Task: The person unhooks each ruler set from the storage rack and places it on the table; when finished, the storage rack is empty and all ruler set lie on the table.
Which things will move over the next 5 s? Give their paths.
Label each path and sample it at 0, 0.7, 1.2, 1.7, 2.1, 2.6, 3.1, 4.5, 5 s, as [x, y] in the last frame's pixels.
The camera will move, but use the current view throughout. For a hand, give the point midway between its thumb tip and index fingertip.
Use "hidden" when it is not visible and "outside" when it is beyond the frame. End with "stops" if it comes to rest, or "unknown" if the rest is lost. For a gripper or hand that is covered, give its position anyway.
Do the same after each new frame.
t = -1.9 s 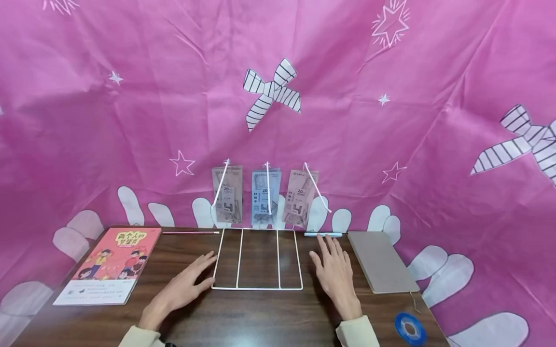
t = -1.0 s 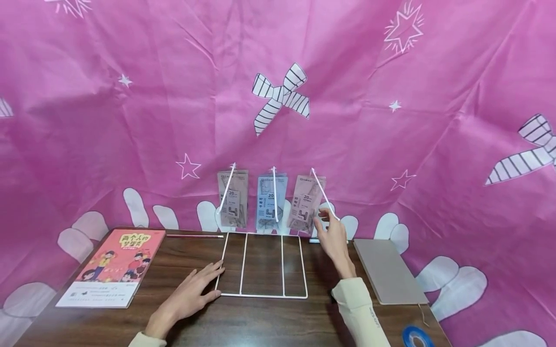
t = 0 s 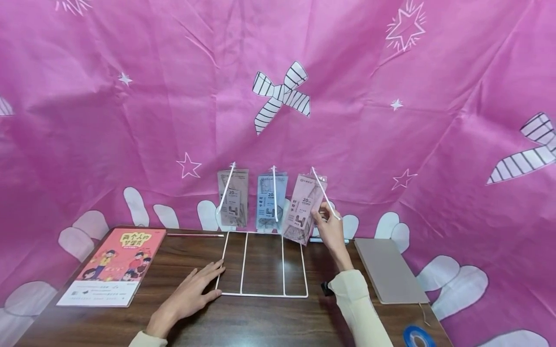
pink ruler set packet: [303, 209] [307, 223] [311, 228] [316, 236] [319, 242] [322, 249] [325, 254] [345, 268] [352, 277]
right hand: [319, 211] [325, 224] [328, 229] [333, 237] [336, 243] [339, 249] [342, 254] [362, 268] [367, 272]

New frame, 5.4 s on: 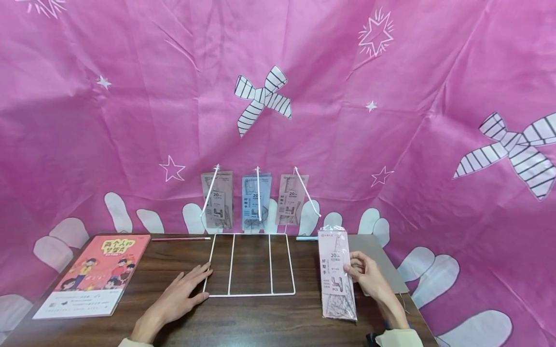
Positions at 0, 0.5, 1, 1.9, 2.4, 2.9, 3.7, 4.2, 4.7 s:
pink ruler set packet: [292, 200] [292, 200] [292, 200] [292, 200] [292, 200] [290, 198] [290, 202] [293, 207] [296, 212]
right hand: [351, 268] [351, 271] [354, 269] [339, 251] [313, 224] [302, 213] [301, 212] [305, 218] [307, 222]

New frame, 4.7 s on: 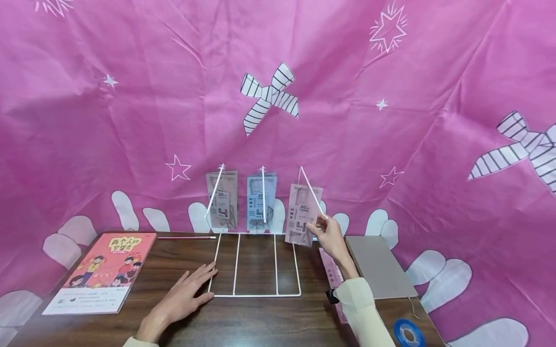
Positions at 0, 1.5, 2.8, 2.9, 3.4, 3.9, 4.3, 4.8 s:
pink ruler set packet: [303, 216] [309, 231] [315, 244] [315, 245] [316, 249] [319, 253] [323, 256] [340, 255]
right hand: [313, 223] [320, 239] [326, 251] [327, 252] [327, 255] [329, 258] [332, 263] [349, 263]

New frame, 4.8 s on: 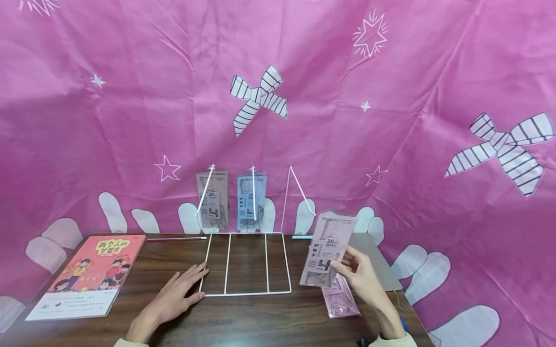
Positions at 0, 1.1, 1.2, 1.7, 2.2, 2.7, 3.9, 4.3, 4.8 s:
pink ruler set packet: [328, 251] [310, 277] [310, 278] [310, 280] [304, 281] stops
blue ruler set packet: [251, 203] [251, 203] [251, 203] [251, 203] [251, 203] [251, 203] [252, 205] [253, 209] [255, 217]
right hand: [336, 258] [323, 278] [323, 279] [323, 281] [323, 272] [295, 242] [262, 208] [265, 211] [266, 219]

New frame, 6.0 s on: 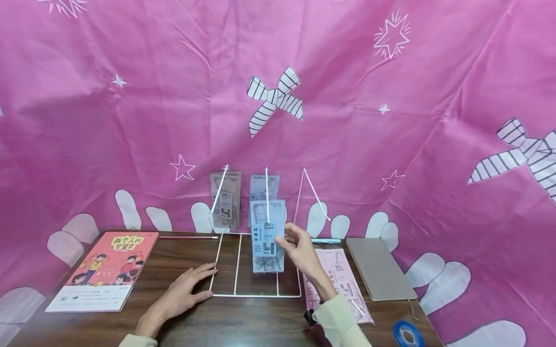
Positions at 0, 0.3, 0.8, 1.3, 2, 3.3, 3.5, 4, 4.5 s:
blue ruler set packet: [268, 236] [267, 240] [267, 247] [268, 253] [269, 265] [225, 326] [225, 332] stops
right hand: [281, 239] [280, 243] [280, 249] [281, 254] [283, 265] [230, 318] [227, 325] [227, 323] [267, 233]

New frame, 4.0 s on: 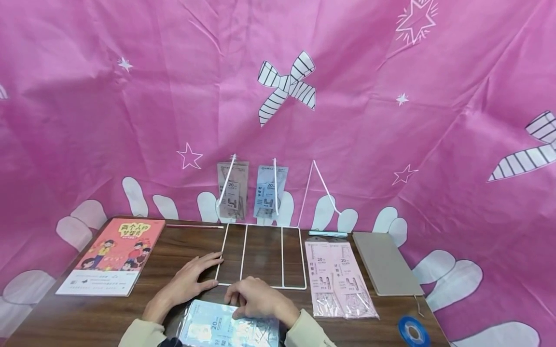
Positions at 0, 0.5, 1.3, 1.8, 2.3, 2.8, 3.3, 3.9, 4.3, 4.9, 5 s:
blue ruler set packet: [270, 192] [270, 192] [267, 191] [269, 196] [271, 204] [272, 212] [273, 218] [276, 225] [278, 232] [281, 247] [282, 249]
right hand: [233, 314] [275, 226] [277, 199] [280, 200] [279, 209] [280, 215] [280, 221] [282, 231] [283, 237] [284, 247] [284, 248]

